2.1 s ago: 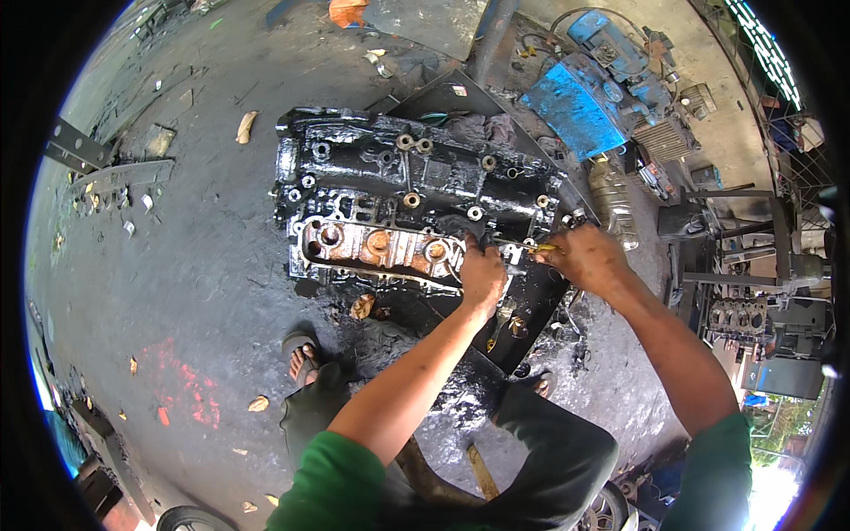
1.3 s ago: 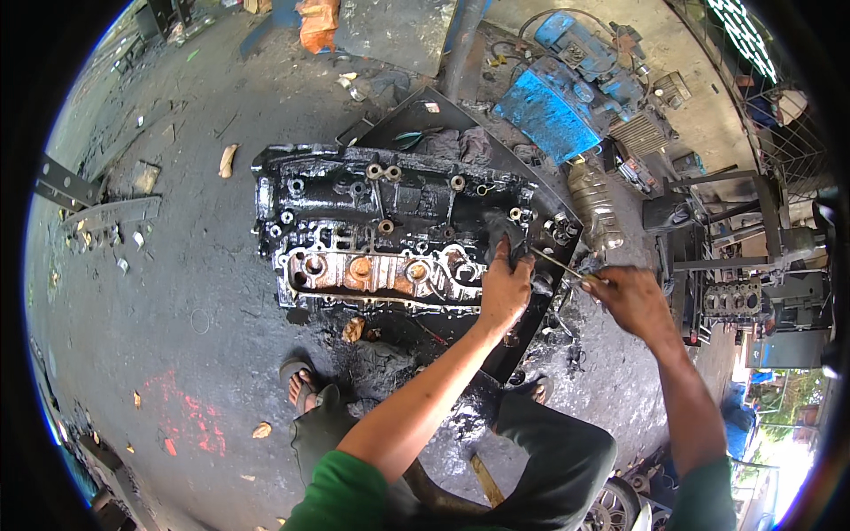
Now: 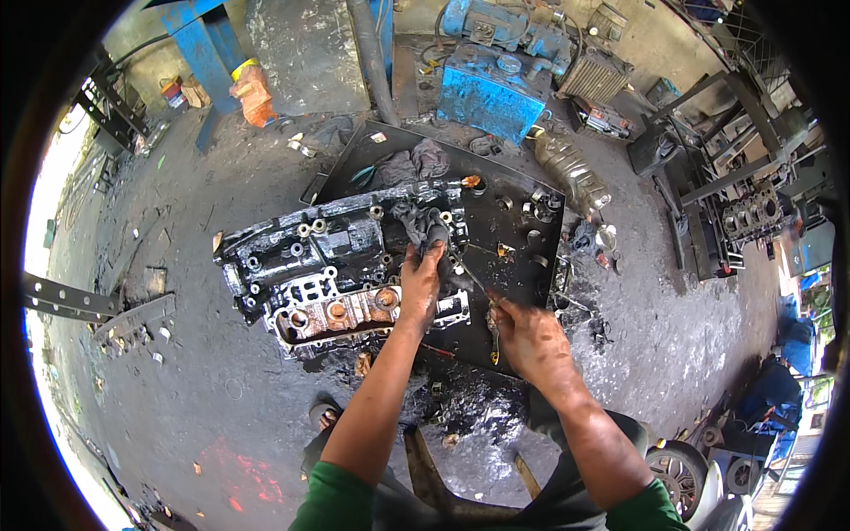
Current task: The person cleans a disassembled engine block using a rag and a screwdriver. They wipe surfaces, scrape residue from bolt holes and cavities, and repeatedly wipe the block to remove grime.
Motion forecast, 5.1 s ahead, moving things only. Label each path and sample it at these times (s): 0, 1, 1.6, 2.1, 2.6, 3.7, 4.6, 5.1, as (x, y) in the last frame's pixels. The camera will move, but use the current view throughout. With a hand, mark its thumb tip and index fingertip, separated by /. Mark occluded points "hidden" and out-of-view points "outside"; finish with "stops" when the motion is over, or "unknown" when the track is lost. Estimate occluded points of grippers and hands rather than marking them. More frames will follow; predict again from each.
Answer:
dark grey rag: (425, 232) (402, 248) (408, 245) (427, 334) (443, 337) (462, 357) (459, 355) (478, 351)
yellow-handled screwdriver: (483, 291) (388, 308) (415, 303) (406, 417) (341, 410) (386, 405) (363, 394) (402, 366)
thin red-handled scraper tool: (437, 350) (437, 350) (437, 350) (437, 350) (437, 350) (519, 282) (495, 350) (490, 365)
left hand: (431, 241)/(426, 233) (386, 261)/(387, 242) (413, 264)/(399, 263) (427, 360)/(402, 332) (415, 366)/(420, 336) (449, 372)/(456, 355) (429, 369)/(439, 346) (453, 364)/(460, 347)
right hand: (492, 312)/(490, 302) (385, 310)/(392, 297) (409, 324)/(411, 306) (502, 375)/(510, 378) (471, 358)/(462, 346) (536, 301)/(535, 290) (490, 354)/(492, 357) (527, 240)/(527, 231)

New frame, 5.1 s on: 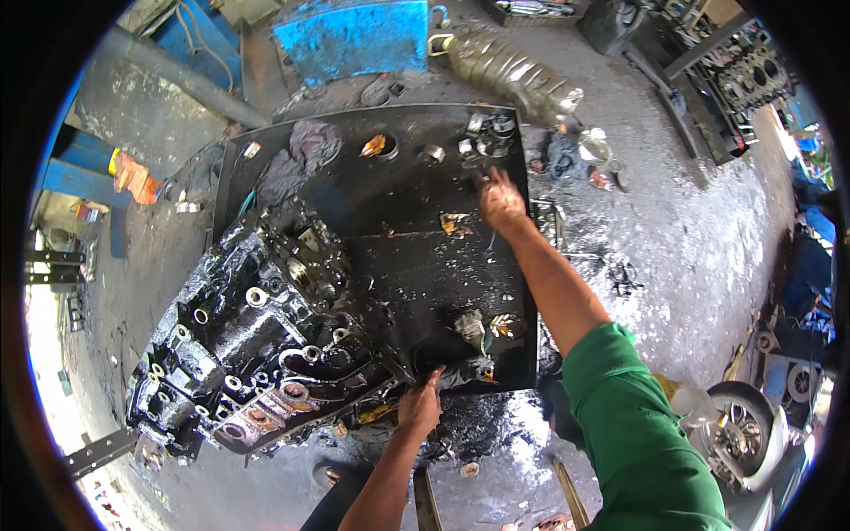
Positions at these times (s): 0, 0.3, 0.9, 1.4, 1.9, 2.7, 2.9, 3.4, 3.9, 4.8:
dark grey rag: (461, 374) (450, 368) (430, 390) stops
curved metal bearing shell: (483, 181) (501, 218) (162, 303) (161, 322) (173, 297) (202, 277) (215, 252) (187, 294) (205, 265) (157, 327)
left hand: (438, 394)/(440, 369) (440, 395)/(431, 364) (453, 468)/(452, 434) (451, 456)/(450, 437) (436, 459)/(438, 428) (432, 466)/(431, 428) (417, 465)/(416, 428) (419, 461)/(417, 430) (414, 462)/(411, 428) (398, 469)/(397, 434)
right hand: (483, 190)/(480, 177) (497, 214)/(494, 208) (229, 295)/(204, 285) (172, 299)/(184, 280) (184, 280)/(204, 262) (214, 255)/(236, 235) (227, 242)/(252, 217) (205, 269)/(222, 248) (217, 260)/(243, 239) (167, 310)/(177, 287)

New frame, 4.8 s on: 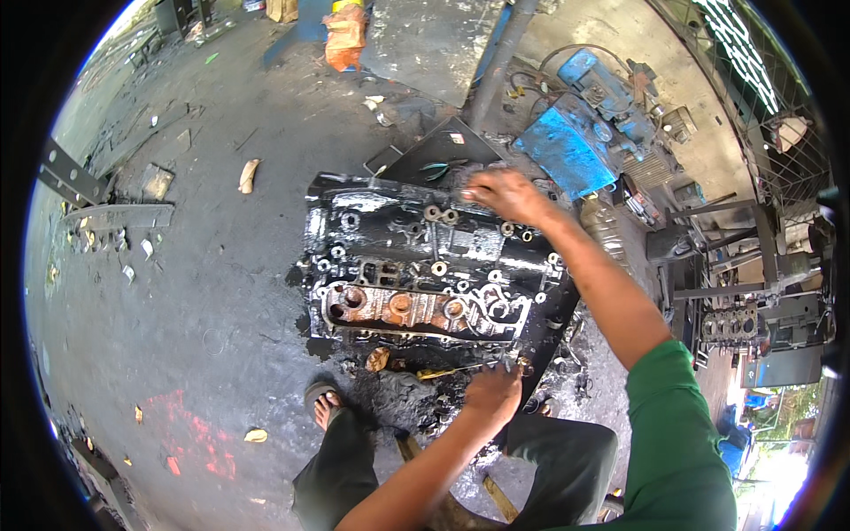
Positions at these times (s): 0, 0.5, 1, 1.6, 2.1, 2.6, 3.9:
curved metal bearing shell: (466, 195) (483, 196) (457, 198) (438, 192) (418, 189) (433, 191) (367, 205)
right hand: (471, 195)/(475, 190) (485, 194)/(495, 199) (454, 193)/(462, 193) (425, 186)/(439, 189) (423, 185)/(439, 186) (426, 186)/(442, 187) (368, 205)/(373, 195)

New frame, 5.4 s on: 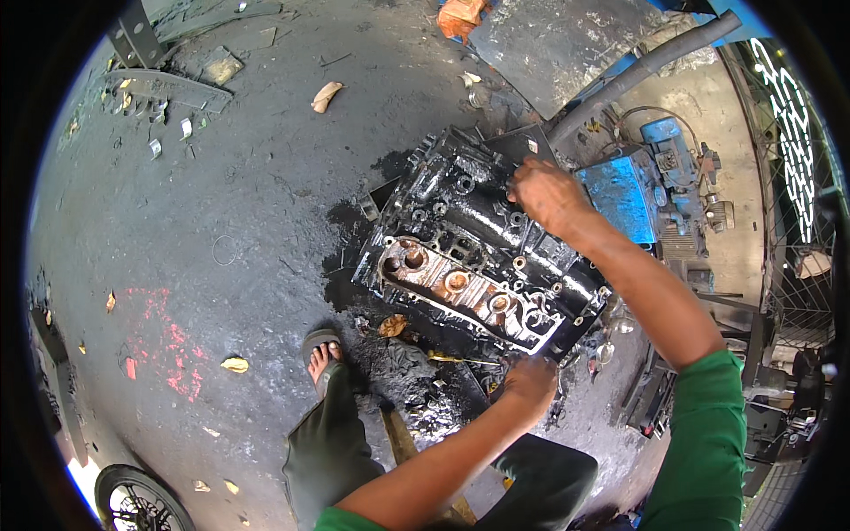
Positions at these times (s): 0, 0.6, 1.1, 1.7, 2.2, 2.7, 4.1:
curved metal bearing shell: (511, 194) (535, 195) (541, 194) (562, 183) (560, 185) (517, 376) hidden
worn paintbrush with yellow handle: hidden hidden hidden hidden hidden (509, 359) (500, 375)
left hand: (541, 384)/(545, 366) (533, 373)/(532, 359) (526, 377)/(529, 360) (529, 380)/(531, 365) (506, 399)/(512, 381) (505, 412)/(514, 388) (480, 407)/(482, 392)
right hand: (521, 195)/(531, 193) (536, 200)/(543, 195) (550, 204)/(549, 199) (558, 187)/(559, 188) (566, 187)/(567, 185) (508, 383)/(508, 385) (488, 391)/(489, 391)

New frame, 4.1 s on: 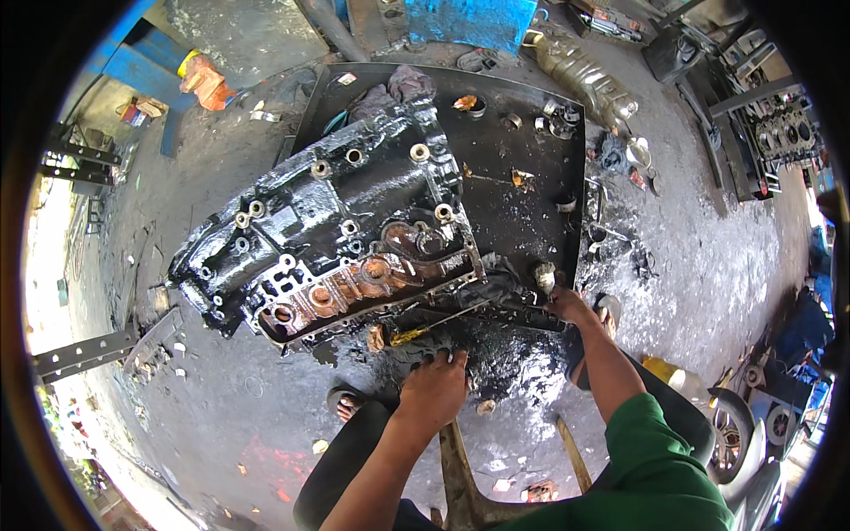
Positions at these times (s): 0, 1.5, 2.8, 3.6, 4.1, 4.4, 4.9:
thin red-handled scraper tool: hidden (457, 122) (464, 159) (519, 269) (534, 302) (482, 203) (469, 200)
left hand: (459, 378)/(458, 356) (451, 383)/(457, 351) (474, 380)/(467, 341) (425, 347)/(413, 314) (472, 349)/(459, 316) (455, 351)/(439, 316) (428, 360)/(413, 323)
right hand: (540, 305)/(546, 301) (457, 121)/(483, 117) (490, 184)/(490, 174) (540, 340)/(543, 339) (541, 307)/(546, 304) (516, 251)/(501, 218) (493, 224)/(474, 196)

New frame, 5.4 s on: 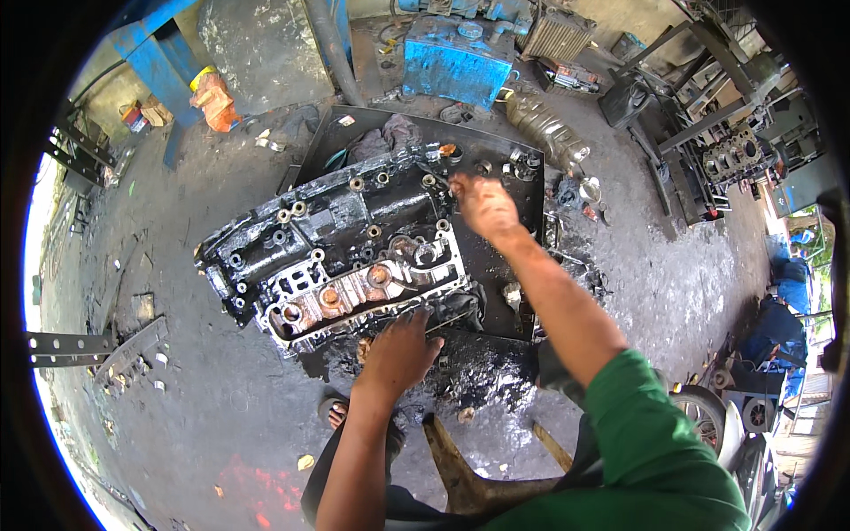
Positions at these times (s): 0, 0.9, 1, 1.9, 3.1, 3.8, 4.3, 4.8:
thin red-handled scraper tool: (450, 189) (431, 167) (423, 162) (427, 161) (428, 157) (443, 159) (463, 151) (508, 196)
left hand: (438, 343)/(420, 315) (440, 338)/(424, 309) (441, 338)/(426, 309) (452, 339)/(438, 316) (458, 342)/(446, 315) (464, 342)/(453, 317) (476, 338)/(467, 315) (464, 337)/(453, 315)
right hand: (459, 189)/(460, 190) (459, 160)/(468, 157) (458, 152)/(469, 148) (458, 165)/(474, 159) (464, 159)/(482, 153) (470, 162)/(487, 158) (470, 155)/(484, 154) (524, 209)/(535, 214)

